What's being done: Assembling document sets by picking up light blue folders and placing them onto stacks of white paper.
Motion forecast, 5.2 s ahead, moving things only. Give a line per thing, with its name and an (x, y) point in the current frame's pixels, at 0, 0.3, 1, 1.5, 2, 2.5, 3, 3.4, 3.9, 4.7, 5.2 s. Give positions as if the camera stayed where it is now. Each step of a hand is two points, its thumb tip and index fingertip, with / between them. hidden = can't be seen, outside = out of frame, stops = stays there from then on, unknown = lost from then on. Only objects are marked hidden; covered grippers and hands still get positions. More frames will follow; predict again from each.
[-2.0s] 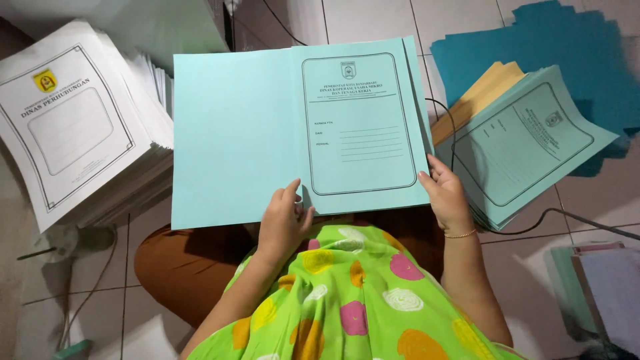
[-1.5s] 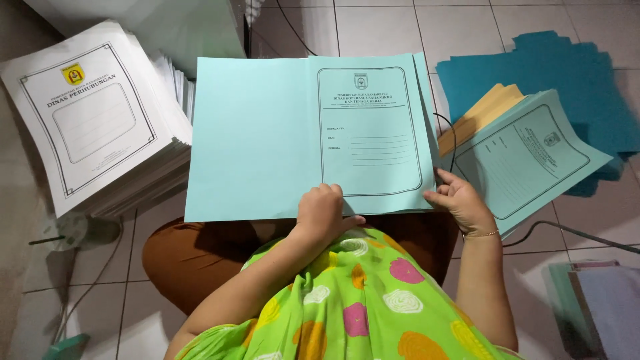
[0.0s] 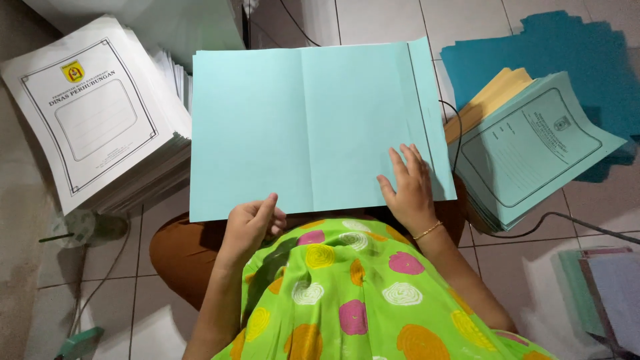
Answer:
left hand: (277, 193)/(285, 213) (339, 158)/(318, 130) (346, 165)/(318, 127) (343, 158)/(314, 125) (341, 156)/(313, 124) (342, 150)/(313, 117) (331, 85)/(310, 61) (351, 151)/(330, 118) (339, 119)/(317, 89) (326, 171)/(301, 136) (326, 170)/(303, 136)
right hand: (380, 177)/(392, 150) (354, 175)/(369, 148) (384, 85)/(416, 68) (388, 133)/(419, 113) (374, 70)/(401, 53) (394, 155)/(421, 131) (396, 154)/(419, 129) (396, 152)/(420, 129) (393, 155)/(420, 132) (373, 80)/(398, 60) (373, 109)/(404, 85)

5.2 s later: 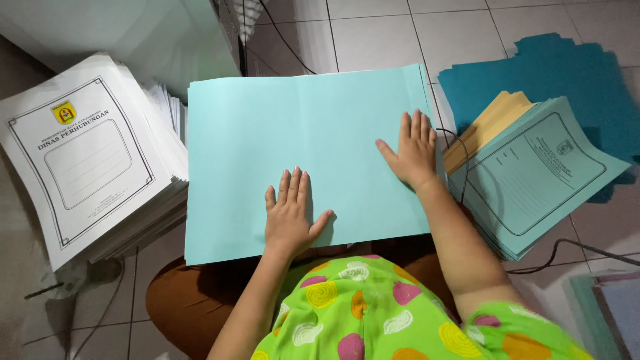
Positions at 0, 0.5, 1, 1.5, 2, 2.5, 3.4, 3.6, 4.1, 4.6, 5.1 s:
left hand: (332, 210)/(305, 174) (333, 204)/(304, 171) (337, 110)/(309, 86) (345, 210)/(338, 170) (340, 153)/(315, 127) (340, 213)/(317, 177) (339, 211)/(315, 176) (339, 211)/(314, 176) (340, 124)/(311, 98) (353, 210)/(337, 172) (323, 115)/(298, 93)
right hand: (377, 143)/(407, 117) (384, 168)/(414, 143) (389, 181)/(421, 155) (389, 181)/(421, 155) (390, 182)/(420, 156) (364, 105)/(391, 83) (369, 100)/(393, 78) (373, 111)/(396, 91) (388, 177)/(414, 151) stops

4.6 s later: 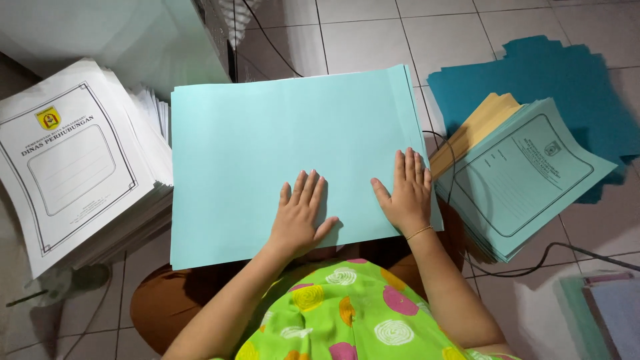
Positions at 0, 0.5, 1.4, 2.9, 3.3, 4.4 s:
left hand: (338, 214)/(322, 176) (308, 118)/(284, 97) (326, 215)/(303, 181) (323, 137)/(303, 109) (325, 230)/(342, 203) (207, 223)/(166, 220)
right hand: (373, 180)/(398, 154) (373, 181)/(399, 154) (366, 149)/(392, 125) (375, 195)/(403, 164) (375, 195)/(403, 163) (399, 181)/(436, 157)

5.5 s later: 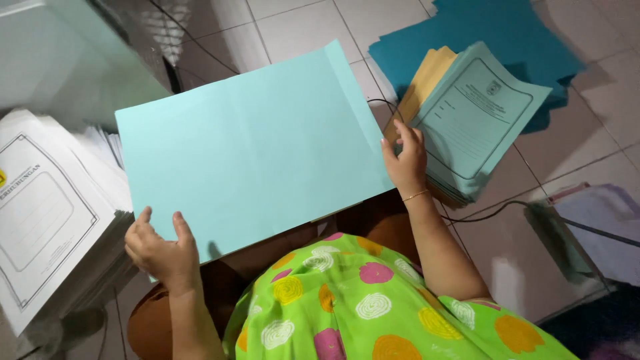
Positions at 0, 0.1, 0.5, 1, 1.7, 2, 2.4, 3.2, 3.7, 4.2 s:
light blue printed folder: (477, 116) (477, 116) (481, 108) (476, 114) (476, 118) (482, 118) (490, 82) (307, 135) stops
left hand: (182, 215)/(154, 209) (242, 184)/(225, 171) (445, 142)/(422, 119) (418, 157)/(406, 151) (410, 153)/(407, 154) (434, 134)/(433, 124) (424, 102)/(428, 91) (276, 230)/(261, 210) (301, 223)/(286, 214) (272, 213)/(270, 213)
right hand: (385, 141)/(397, 123) (400, 140)/(415, 123) (450, 158)/(488, 167) (449, 172)/(488, 177) (484, 180)/(488, 178) (472, 182)/(484, 183) (469, 144)/(468, 148) (389, 170)/(383, 159) (380, 164)/(379, 157) (348, 174)/(380, 146)

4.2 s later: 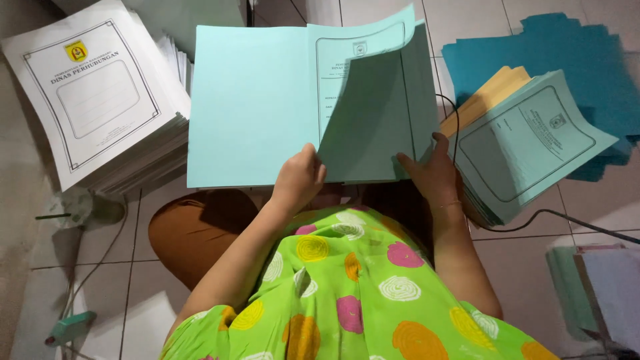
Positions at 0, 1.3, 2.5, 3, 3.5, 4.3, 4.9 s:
light blue printed folder: (370, 100) (308, 100) stops
left hand: (316, 163)/(314, 163) (323, 150)/(309, 131) (321, 123)/(297, 97) (323, 124)/(299, 98) (332, 156)/(332, 115) (336, 193)/(355, 162) (337, 99)/(318, 73)
right hand: (399, 150)/(437, 135) (440, 150)/(442, 128) (386, 114)/(419, 97) (373, 44)/(405, 29) (379, 135)/(409, 111) stops

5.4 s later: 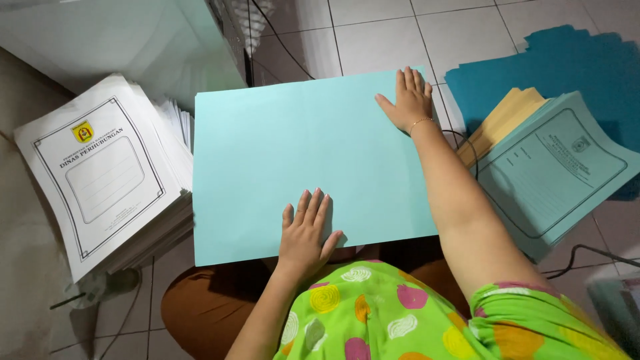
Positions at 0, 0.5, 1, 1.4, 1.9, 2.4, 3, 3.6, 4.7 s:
left hand: (341, 233)/(327, 197) (341, 232)/(327, 196) (341, 229)/(326, 195) (350, 217)/(330, 175) (335, 148)/(315, 121) (329, 138)/(327, 112) (345, 211)/(323, 178) (343, 210)/(320, 178) (339, 202)/(350, 163)
right hand: (373, 98)/(399, 76) (400, 205)/(426, 174) (377, 104)/(402, 84) (398, 187)/(430, 161) (400, 189)/(431, 162) (401, 189)/(432, 161) (389, 157)/(421, 133) (394, 187)/(420, 161) (403, 196)/(427, 164)

